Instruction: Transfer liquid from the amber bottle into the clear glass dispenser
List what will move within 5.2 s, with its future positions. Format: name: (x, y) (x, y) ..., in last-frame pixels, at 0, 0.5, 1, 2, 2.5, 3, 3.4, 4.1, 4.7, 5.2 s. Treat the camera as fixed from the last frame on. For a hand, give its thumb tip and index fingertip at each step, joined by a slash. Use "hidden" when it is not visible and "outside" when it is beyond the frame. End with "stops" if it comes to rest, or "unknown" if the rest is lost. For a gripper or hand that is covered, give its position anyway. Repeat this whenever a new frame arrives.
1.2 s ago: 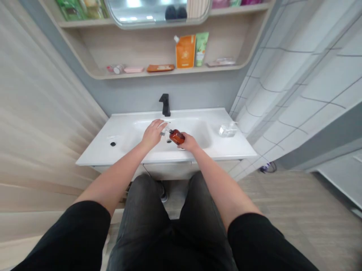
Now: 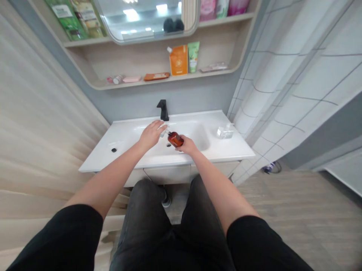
small clear bottle: (164, 131) (165, 129) (167, 125) (173, 121) (177, 121) hidden hidden hidden hidden (173, 121)
left hand: (158, 134)/(168, 127) (159, 132)/(169, 126) (161, 129)/(172, 125) (167, 125)/(176, 124) (171, 124)/(180, 124) (172, 126)/(179, 126) (172, 127)/(180, 127) (171, 127)/(178, 128) (174, 130)/(181, 129) (169, 127)/(177, 124)

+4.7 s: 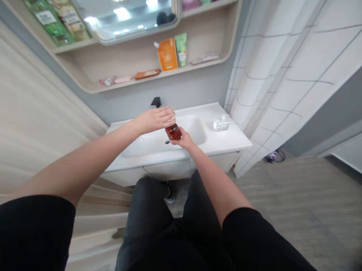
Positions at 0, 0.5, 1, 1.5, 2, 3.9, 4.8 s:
amber bottle: (173, 132) (172, 132) (177, 130) (214, 124) (222, 128) stops
small clear bottle: hidden (166, 118) (148, 141) (152, 143) (152, 143) (162, 142) (164, 142)
white pump top with tube: hidden hidden hidden (107, 146) hidden hidden (142, 140)
left hand: (168, 126)/(174, 125) (162, 124)/(170, 120) (154, 143)/(146, 140) (157, 148)/(149, 142) (156, 147)/(148, 142) (113, 146)/(111, 144) (145, 142)/(146, 138)
right hand: (170, 142)/(173, 129) (170, 143)/(173, 131) (172, 139)/(178, 129) (207, 130)/(218, 121) (219, 133)/(236, 124) (159, 149)/(163, 141) (162, 149)/(163, 139)

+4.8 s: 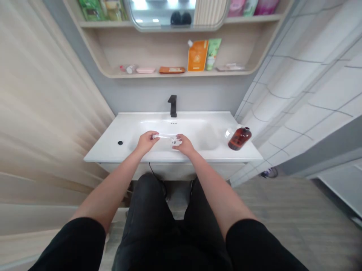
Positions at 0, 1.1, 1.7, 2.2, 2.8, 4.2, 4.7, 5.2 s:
small clear bottle: (176, 142) (175, 143) (175, 143) (175, 142) (175, 143) (107, 133) stops
white pump top with tube: (156, 136) (166, 139) (167, 140) (168, 139) (167, 140) (100, 129) stops
left hand: (158, 138)/(158, 135) (169, 143)/(169, 135) (168, 143)/(170, 137) (168, 143)/(170, 137) (170, 142)/(169, 138) (111, 135)/(99, 130) (117, 146)/(117, 145) (152, 144)/(151, 139)
right hand: (172, 148)/(175, 138) (171, 149)/(173, 138) (171, 149)/(173, 138) (171, 149)/(173, 138) (171, 149)/(173, 138) (174, 139)/(174, 139) (174, 139)/(174, 139) (189, 140)/(191, 137)

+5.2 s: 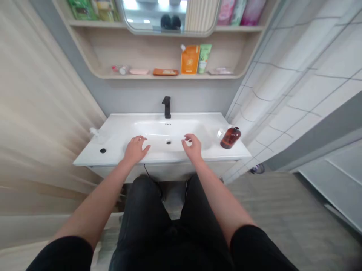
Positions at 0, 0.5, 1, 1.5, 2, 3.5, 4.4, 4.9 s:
square clear glass dispenser: (221, 133) (221, 133) (221, 133) (221, 133) (218, 129) (183, 193) (181, 196) (181, 197)
white dispenser pump head: (230, 126) (230, 126) (230, 126) (226, 124) (222, 122) (181, 176) (178, 180) (179, 184)
left hand: (147, 145)/(146, 140) (153, 146)/(150, 144) (152, 147)/(150, 145) (152, 147)/(149, 146) (151, 147)/(149, 146) (181, 182)/(177, 161) (187, 189)/(181, 165) (187, 193)/(180, 161)
right hand: (184, 140)/(186, 137) (223, 139)/(242, 133) (239, 133)/(250, 128) unknown

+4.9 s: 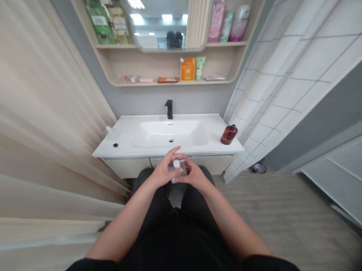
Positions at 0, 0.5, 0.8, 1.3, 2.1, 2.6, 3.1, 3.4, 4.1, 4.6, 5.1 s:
amber bottle: (229, 134) (229, 134) (229, 134) (229, 134) (229, 134) (229, 134) (229, 134) (229, 134) (229, 134) (211, 130) (179, 128)
square clear glass dispenser: (178, 172) (177, 170) (178, 171) (178, 170) (185, 163) (184, 155) (180, 158) (173, 160) (157, 156) (154, 133) (162, 122)
white dispenser pump head: (176, 163) (171, 156) (169, 155) (167, 153) (99, 154) (104, 148) hidden hidden hidden hidden hidden
left hand: (183, 170)/(178, 148) (175, 161)/(172, 150) (173, 160)/(170, 150) (171, 158)/(168, 148) (107, 151)/(101, 151) (109, 145)/(105, 146) unknown
right hand: (174, 181)/(176, 163) (173, 180)/(177, 164) (174, 180)/(178, 165) (174, 179)/(178, 164) (180, 170)/(184, 158) (179, 160)/(184, 151) (176, 165)/(180, 153) (169, 168)/(173, 155) (224, 135)/(242, 128) (204, 133)/(210, 128) (176, 134)/(178, 127)

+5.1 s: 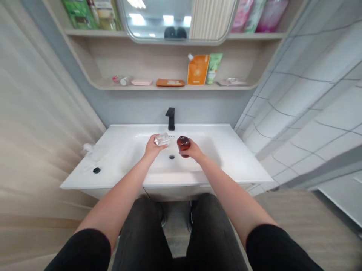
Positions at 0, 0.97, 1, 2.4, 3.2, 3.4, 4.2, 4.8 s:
amber bottle: (184, 145) (180, 153) stops
square clear glass dispenser: (162, 139) (167, 145) (167, 145) stops
left hand: (168, 146)/(160, 137) (168, 152)/(166, 140) (168, 152)/(166, 140) (165, 151)/(169, 140) stops
right hand: (179, 153)/(183, 143) (180, 161)/(180, 151) stops

